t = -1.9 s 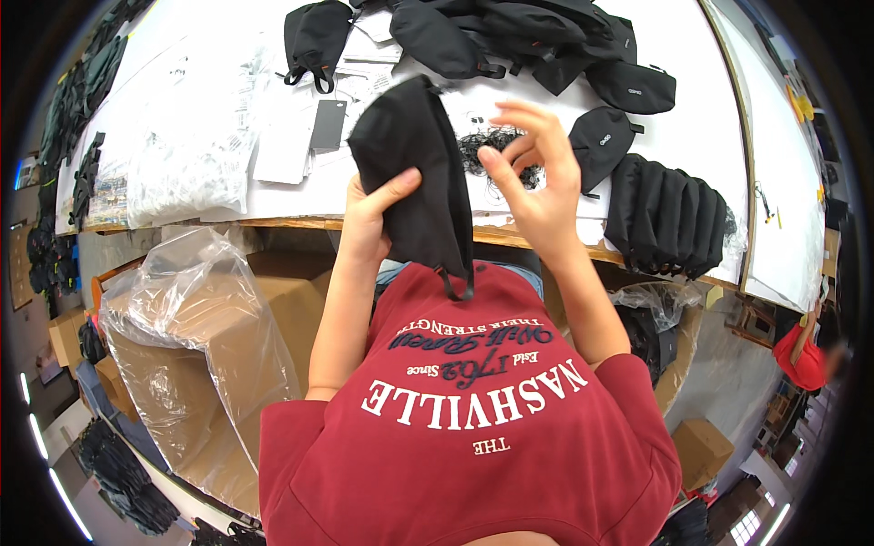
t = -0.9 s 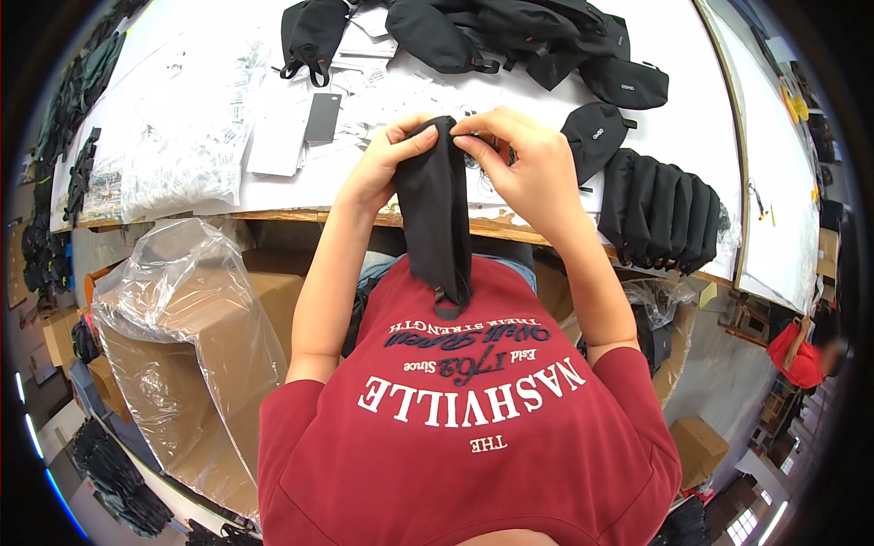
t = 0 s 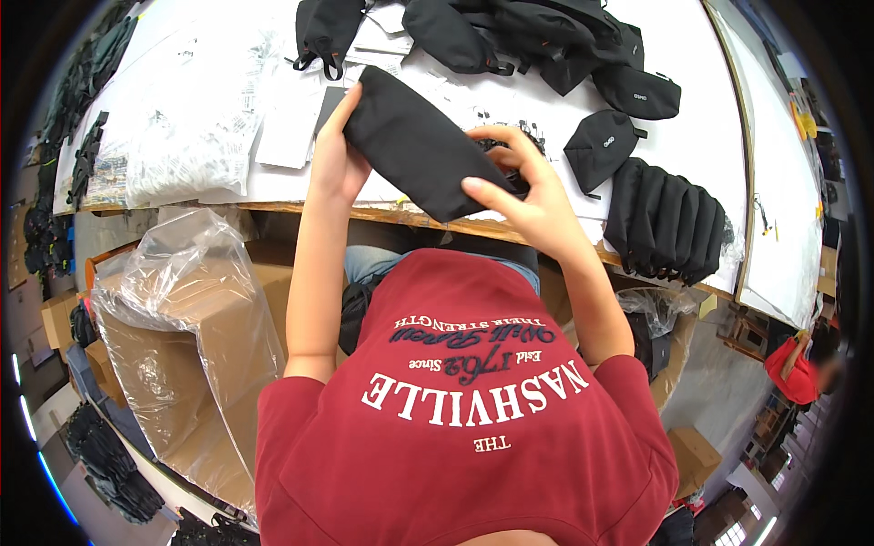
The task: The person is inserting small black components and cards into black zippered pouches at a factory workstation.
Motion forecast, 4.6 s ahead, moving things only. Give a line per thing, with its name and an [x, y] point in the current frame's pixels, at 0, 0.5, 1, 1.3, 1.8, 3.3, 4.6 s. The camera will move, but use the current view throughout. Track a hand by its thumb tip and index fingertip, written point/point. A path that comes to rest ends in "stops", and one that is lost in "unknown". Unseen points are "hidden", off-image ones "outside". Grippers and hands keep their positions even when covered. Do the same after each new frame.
black zippered pouch: [423, 147] [433, 177] [439, 202] [482, 217] [754, 240] [722, 237] [722, 237]
dark hang tag card: hidden hidden hidden hidden hidden [289, 124] [401, 145]
left hand: [343, 90]/[374, 87] [398, 192]/[377, 137] [372, 214]/[386, 189] [377, 223]/[399, 185] [406, 181]/[421, 173] [315, 141]/[279, 121] [409, 160]/[390, 124]
right hand: [473, 185]/[475, 140] [514, 173]/[496, 141] [514, 232]/[498, 197] [542, 243]/[527, 209] [741, 272]/[755, 265] [589, 138]/[591, 140] [594, 96]/[589, 61]

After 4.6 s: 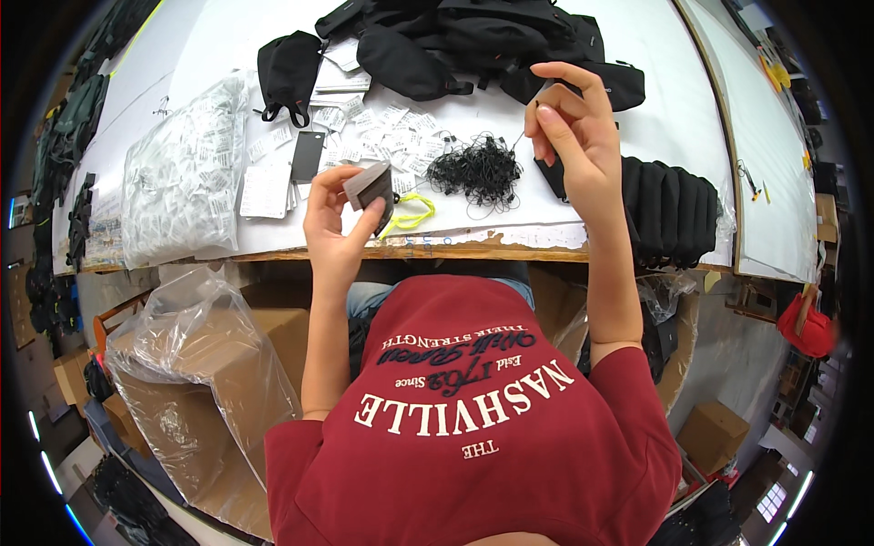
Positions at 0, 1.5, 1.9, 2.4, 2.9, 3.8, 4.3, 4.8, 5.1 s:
black zippered pouch: [403, 64] [403, 64] [403, 64] [392, 62] [418, 120] [418, 148] [418, 158] stops
dark hang tag card: [370, 188] [428, 219] [439, 255] [488, 195] [457, 211] [427, 219] [445, 198] [414, 258] [408, 256]
thin black tag string: [533, 120] [449, 201] [448, 226] [493, 212] [446, 176] [425, 201] [445, 202] [430, 202] [429, 220]
left hand: [380, 202]/[356, 170] [423, 224]/[427, 210] [440, 225]/[439, 223] [449, 87]/[451, 75] [413, 172]/[405, 168] [411, 198]/[408, 196] [423, 204]/[421, 199] stops
right hand: [544, 111]/[534, 74] [455, 207]/[457, 193] [456, 228]/[460, 227] [506, 203]/[499, 209] [463, 181]/[462, 180] [432, 210]/[428, 199] [471, 192]/[462, 187] [442, 214]/[440, 205] [437, 231]/[437, 223]

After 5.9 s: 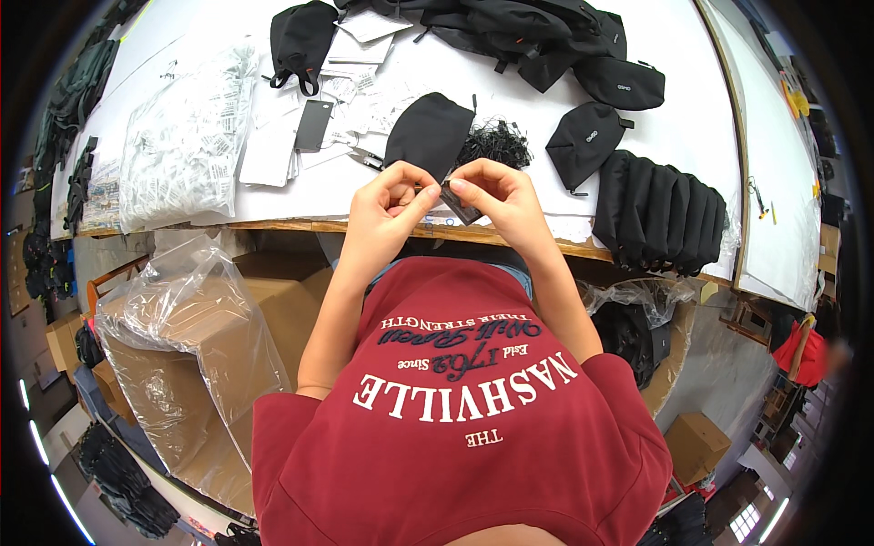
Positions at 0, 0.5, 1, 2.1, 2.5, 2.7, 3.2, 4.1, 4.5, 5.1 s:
black zippered pouch: [430, 134] [430, 134] [433, 142] [424, 184] [424, 203] [422, 217] [423, 221] [399, 274] [382, 285] [377, 299]
dark hang tag card: [462, 203] [467, 226] [471, 260] [471, 268] [476, 259] hidden hidden [483, 247] [487, 246] [525, 150]
thin black tag string: [444, 184] [447, 204] hidden hidden hidden hidden hidden hidden hidden hidden
left hand: [432, 192]/[430, 191] [439, 208]/[435, 203] [454, 243]/[450, 239] [396, 209]/[411, 193] [407, 226]/[409, 210] [409, 235]/[408, 219] [403, 236]/[407, 221] [373, 305]/[390, 276] [346, 314]/[373, 282] [339, 333]/[362, 312]
right hand: [454, 186]/[449, 185] [455, 207]/[457, 206] [459, 159]/[445, 173] [451, 206]/[459, 198] [455, 194]/[460, 185] [449, 204]/[451, 194] [442, 218]/[452, 211] [457, 238]/[444, 238] [478, 258]/[465, 232] [570, 159]/[505, 148]

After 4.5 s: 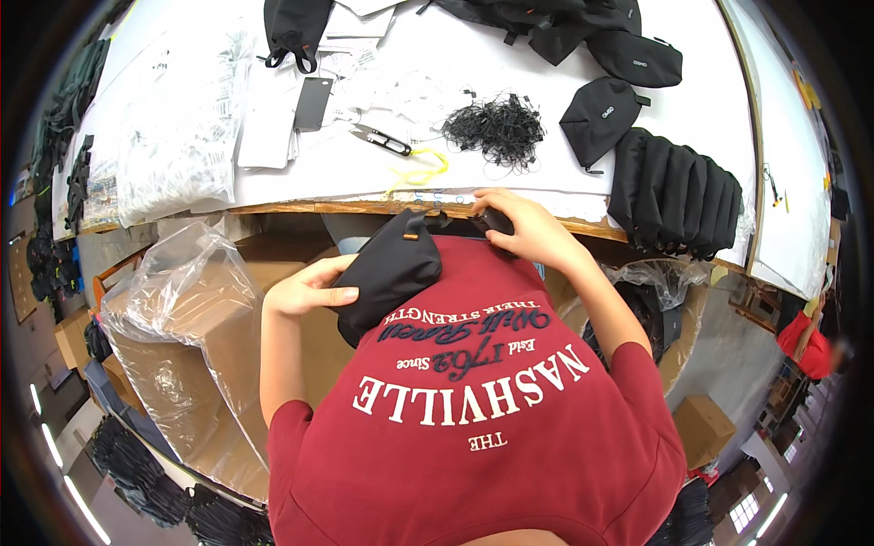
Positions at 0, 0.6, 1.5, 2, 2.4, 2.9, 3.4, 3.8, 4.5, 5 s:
black zippered pouch: [389, 270] [386, 289] [382, 216] [415, 225] [406, 218] [408, 222] [420, 188] [405, 127] [371, 134] [362, 133]
dark hang tag card: [498, 225] [538, 126] [399, 124] hidden hidden hidden hidden hidden hidden hidden
left hand: [352, 300]/[380, 265] [346, 320]/[369, 297] [369, 253]/[362, 239] [408, 224]/[409, 217] [389, 90]/[382, 78] [393, 80]/[386, 70] [409, 89]/[398, 71] [367, 139]/[343, 103] [365, 130]/[382, 122] [340, 129]/[361, 115]
right hand: [488, 237]/[475, 211] [587, 136]/[517, 124] [413, 132]/[420, 134] [448, 244]/[456, 229] [452, 235]/[452, 220] [465, 242]/[463, 227] [480, 217]/[476, 200] [470, 181]/[464, 159] [448, 172]/[445, 173] [460, 172]/[475, 187]

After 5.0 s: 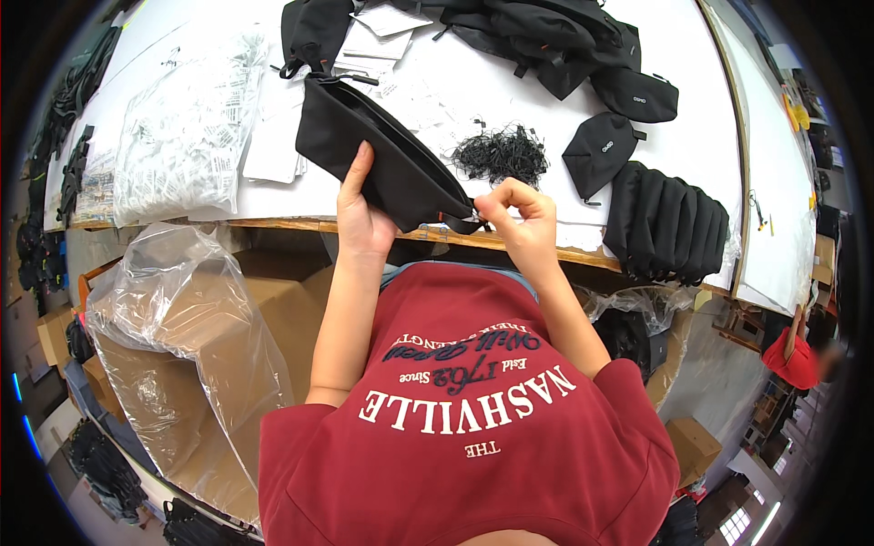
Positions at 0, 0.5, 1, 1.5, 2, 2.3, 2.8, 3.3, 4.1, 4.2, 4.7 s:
black zippered pouch: [382, 153] [392, 163] [450, 205] [400, 172] [441, 186] [450, 223] [728, 179] [730, 238] stops
left hand: [358, 147]/[379, 135] [391, 163]/[389, 141] [444, 195]/[456, 179] [384, 151]/[402, 142] [364, 190]/[342, 149] [387, 234]/[384, 195] [329, 524]/[559, 408] [385, 312]/[591, 376] [344, 156]/[329, 131] [341, 159]/[326, 134] [302, 157]/[271, 138]
right hand: [475, 200]/[487, 215] [489, 200]/[492, 179] [484, 180]/[487, 174] [460, 236]/[462, 225] [488, 220]/[485, 169] [509, 228]/[502, 197] [719, 235]/[734, 230] [717, 268]/[731, 261] [703, 219]/[708, 209] [649, 192]/[651, 186] [537, 139]/[544, 137]

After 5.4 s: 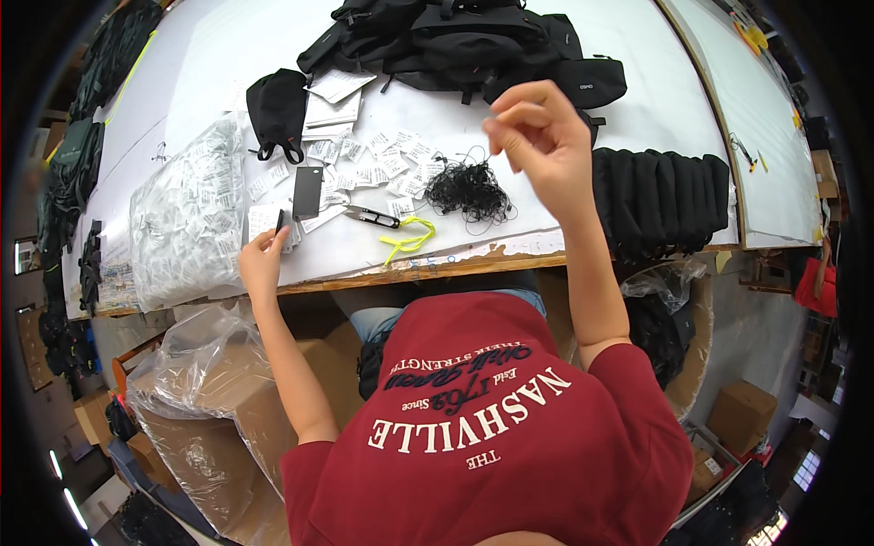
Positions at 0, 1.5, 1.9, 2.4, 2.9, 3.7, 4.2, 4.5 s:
dark hang tag card: [270, 225] [402, 224] [422, 222] [440, 236] [448, 252] [435, 252] [430, 248] [429, 248]
thin black tag string: [482, 142] [420, 191] [439, 188] [446, 199] [446, 213] [440, 208] [450, 218] [447, 219]
left hand: [282, 228]/[270, 235] [404, 218]/[394, 185] [430, 224]/[430, 191] [438, 227]/[438, 203] [440, 213]/[444, 210] [426, 200]/[424, 200] [306, 147]/[297, 149] [258, 117]/[262, 115]
right hand: [492, 124]/[502, 109] [429, 204]/[423, 166] [441, 200]/[441, 167] [447, 204]/[450, 211] [449, 213]/[454, 220] [449, 206]/[448, 220] [458, 214]/[453, 224] [453, 215]/[449, 224]

